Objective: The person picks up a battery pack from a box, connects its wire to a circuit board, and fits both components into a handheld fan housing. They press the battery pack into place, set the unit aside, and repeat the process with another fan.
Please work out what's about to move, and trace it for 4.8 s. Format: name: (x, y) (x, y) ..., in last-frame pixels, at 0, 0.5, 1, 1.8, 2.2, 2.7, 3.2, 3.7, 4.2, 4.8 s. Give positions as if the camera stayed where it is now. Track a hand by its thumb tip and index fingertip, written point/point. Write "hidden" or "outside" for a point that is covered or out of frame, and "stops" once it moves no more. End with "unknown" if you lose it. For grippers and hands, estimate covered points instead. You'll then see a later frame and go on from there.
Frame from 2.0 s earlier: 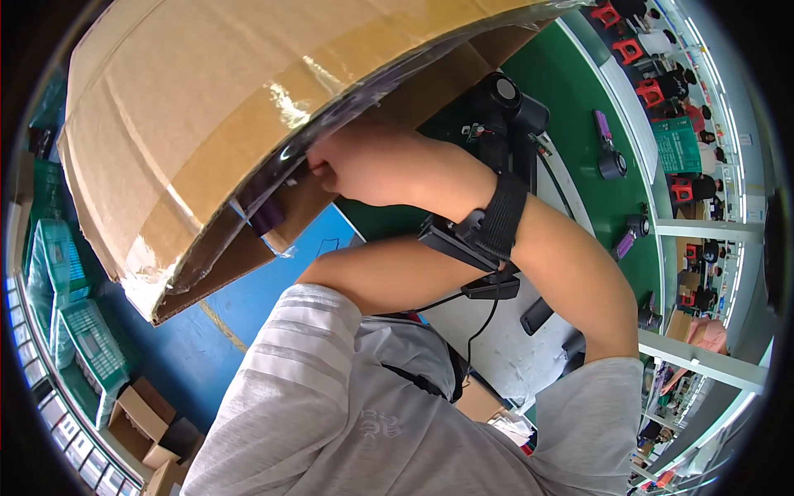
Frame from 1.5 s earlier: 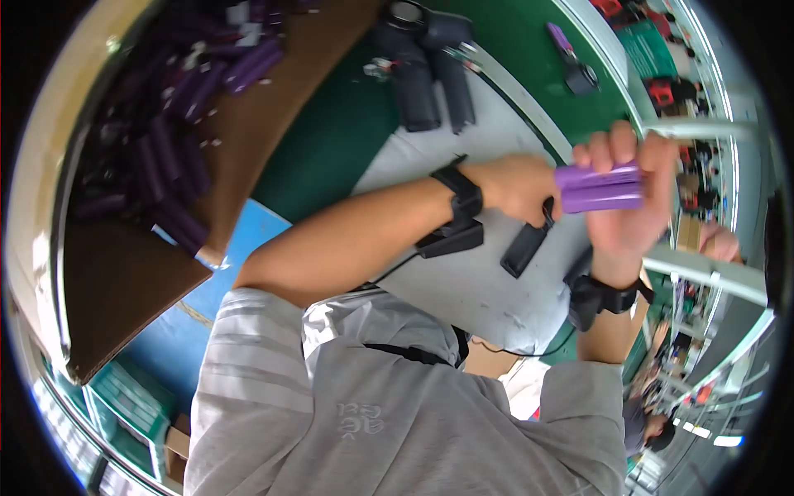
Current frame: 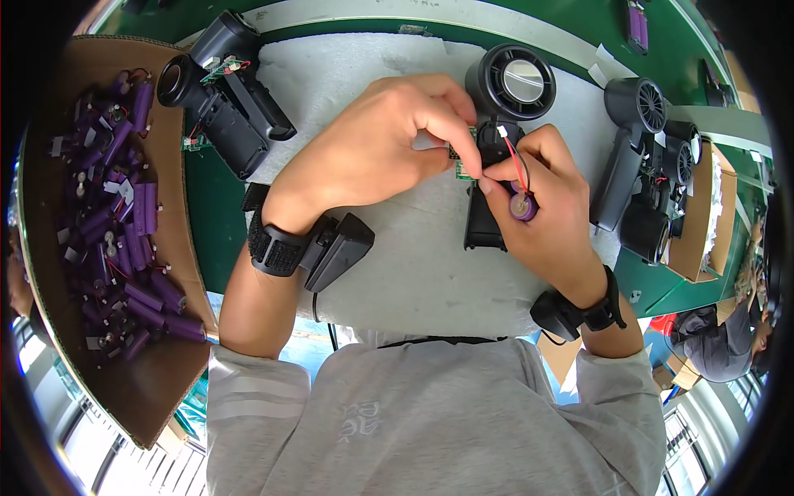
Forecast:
purple battery pack: (524, 205) (522, 202) (534, 203) (544, 192) (537, 191) (522, 199) (526, 194) (524, 198) stops
small green circuit board: (465, 162) (472, 159) (473, 144) (483, 133) (488, 134) (481, 138) (479, 141) (479, 141) (479, 143) (473, 144)
left hand: (446, 167)/(480, 159) (459, 176)/(486, 171) (467, 172)/(484, 163) (479, 161)/(478, 162) (467, 165)/(473, 164) (463, 166)/(477, 163) (465, 164)/(481, 164) (471, 165)/(488, 163) (470, 166)/(491, 165) (467, 172)/(496, 150)
right hand: (489, 183)/(495, 173) (486, 180)/(497, 174) (480, 196)/(505, 169) (503, 171)/(502, 153) (500, 173)/(495, 159) (495, 177)/(493, 167) (494, 179)/(493, 166) (499, 179)/(494, 172) (496, 184)/(493, 175) (498, 178)/(501, 168)

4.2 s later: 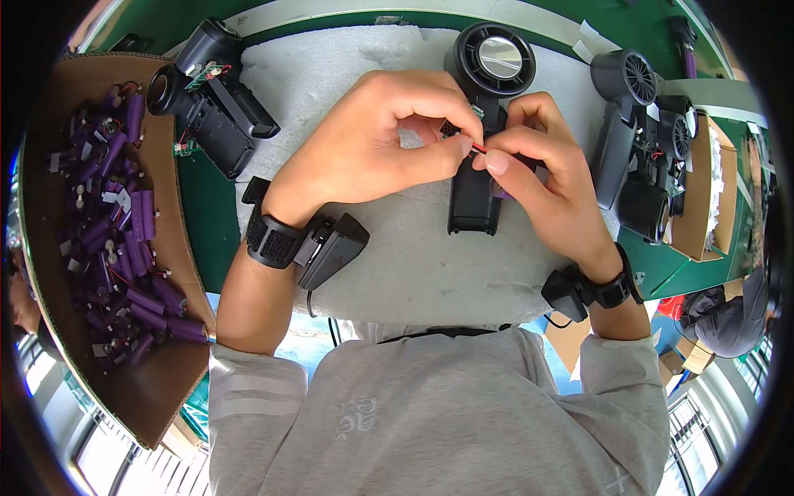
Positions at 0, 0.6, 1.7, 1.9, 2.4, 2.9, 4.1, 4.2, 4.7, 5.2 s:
small green circuit board: (460, 125) (454, 127) (462, 119) (464, 119) (471, 121) (480, 128) (496, 129) (496, 129) (486, 123) (485, 128)
left hand: (453, 150)/(474, 146) (451, 157)/(478, 131) (449, 150)/(473, 108) (452, 160)/(469, 114) (457, 153)/(478, 119) (457, 146)/(499, 112) (451, 141)/(478, 119) (452, 143)/(480, 118) (456, 153)/(468, 115) (463, 152)/(468, 117)
right hand: (481, 166)/(479, 158) (483, 160)/(487, 150) (483, 159)/(490, 157) (489, 158)/(497, 158) (490, 162)/(501, 160) (485, 157)/(499, 145) (487, 143)/(490, 105) (486, 142)/(491, 106) (486, 134)/(494, 112) (492, 138)/(494, 115)

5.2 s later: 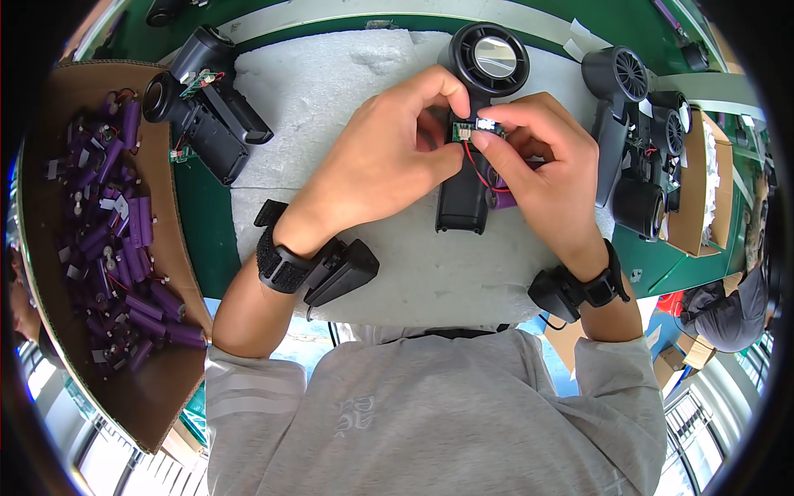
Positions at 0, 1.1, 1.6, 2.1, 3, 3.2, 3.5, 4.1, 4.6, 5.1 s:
black handheld fan housing: (474, 126) (478, 130) (478, 125) (456, 105) (447, 92) stops
purple battery pack: (514, 187) (512, 191) (515, 189) (510, 152) (504, 145) (502, 146) (502, 146) (509, 141) (513, 149) (506, 144)
small green circuit board: (476, 129) (478, 130) (473, 125) (468, 120) (447, 92) (447, 92) (448, 91) (453, 90) (453, 90) (449, 96)
left hand: (455, 154)/(459, 118) (454, 147)/(463, 119) (452, 139)/(485, 129) (439, 129)/(471, 111) (429, 110)/(463, 85) (426, 111)/(463, 86) (431, 111)/(465, 86) (433, 108)/(464, 81) (439, 112)/(465, 85) (434, 119)/(456, 91)
right hand: (483, 139)/(485, 116) (483, 137)/(486, 120) (479, 141)/(498, 129) (486, 157)/(497, 119) (513, 162)/(519, 156) (517, 163)/(524, 152) (520, 160)/(523, 150) (539, 151)/(543, 140) (628, 85)/(624, 74) (504, 163)/(485, 103)

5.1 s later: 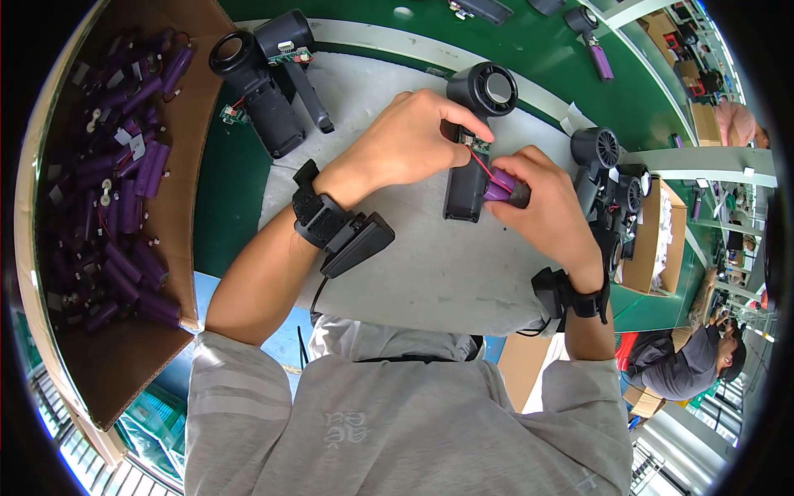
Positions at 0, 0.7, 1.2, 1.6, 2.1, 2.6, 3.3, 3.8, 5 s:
purple battery pack: (506, 188) (510, 226) (497, 211) (469, 206) (466, 201) (467, 194) (467, 190) (468, 184) hidden
left hand: (459, 157)/(478, 140) (467, 170)/(480, 147) (462, 165)/(474, 147) (452, 157)/(473, 144) (456, 160)/(474, 148) (458, 159)/(474, 146) (464, 183)/(474, 149) (455, 175)/(472, 143) (463, 118)/(468, 96)
right hand: (500, 204)/(495, 155) (518, 283)/(489, 184) (499, 262)/(494, 170) (474, 250)/(476, 170) (469, 235)/(473, 175) (472, 232)/(474, 189) (472, 227)/(486, 177) (477, 219)/(474, 150) (594, 87)/(596, 81)

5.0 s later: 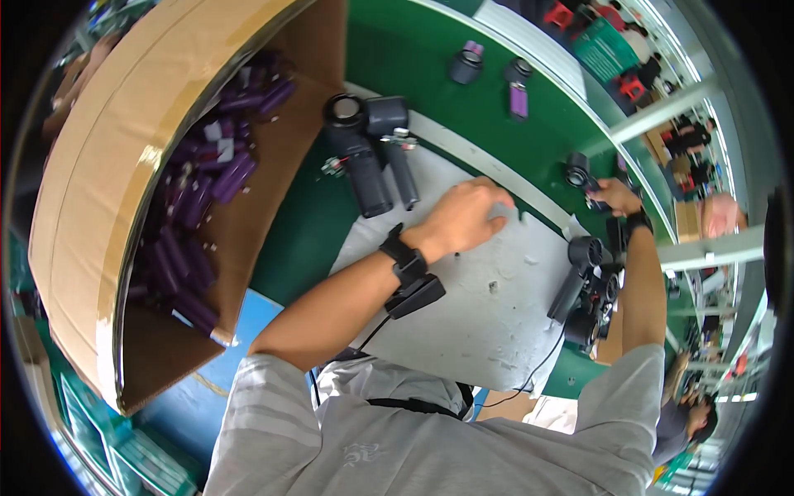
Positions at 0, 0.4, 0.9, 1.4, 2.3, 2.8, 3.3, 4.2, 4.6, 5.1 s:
black handheld fan housing: (595, 188) (598, 172) (516, 228) (524, 269) (519, 253) (518, 258) (514, 261) stops
purple battery pack: hidden hidden hidden hidden (578, 262) (530, 287) (524, 294) (522, 294) (522, 295) (515, 300)
small green circuit board: (593, 205) (599, 191) hidden hidden hidden (500, 265) (494, 267) (491, 269) (498, 275) (497, 263)
left hand: (503, 220)/(509, 204) (524, 231)/(525, 211) (527, 250)/(532, 222) (535, 226)/(544, 219) (511, 274)/(513, 255) (496, 282)/(502, 269) (499, 275)/(497, 264) (486, 267)/(499, 263) (493, 271)/(509, 269) (487, 267)/(502, 264)
right hand: (597, 202)/(600, 196) (609, 176)/(608, 181) (488, 270)/(486, 258) (260, 189)/(242, 171) (571, 243)/(557, 231) (507, 276)/(516, 262) (500, 284)/(507, 273) (499, 289)/(504, 281) stops

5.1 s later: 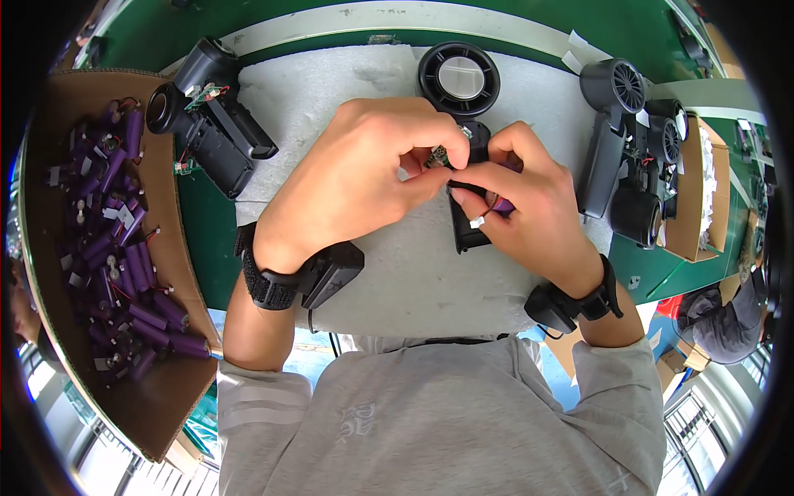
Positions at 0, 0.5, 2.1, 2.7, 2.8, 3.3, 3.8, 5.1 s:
black handheld fan housing: (468, 144) (464, 142) (466, 144) (466, 143) (467, 144) (470, 146) (471, 140) (444, 147)
small green circuit board: (439, 157) (424, 151) hidden (426, 147) (432, 147) (441, 148) (449, 137) (425, 143)
left hand: (428, 169)/(446, 159) (429, 167)/(432, 154) (471, 173)/(440, 170) (445, 166)/(441, 159) (429, 176)/(450, 149) (430, 174)/(460, 141) (435, 164)/(454, 137) (408, 175)/(425, 136)
right hand: (465, 193)/(464, 176) (479, 179)/(477, 166) (474, 174)/(477, 158) (469, 179)/(469, 168) (466, 181)/(469, 168) (464, 180)/(466, 167) (468, 173)/(469, 160) (451, 180)/(448, 171)

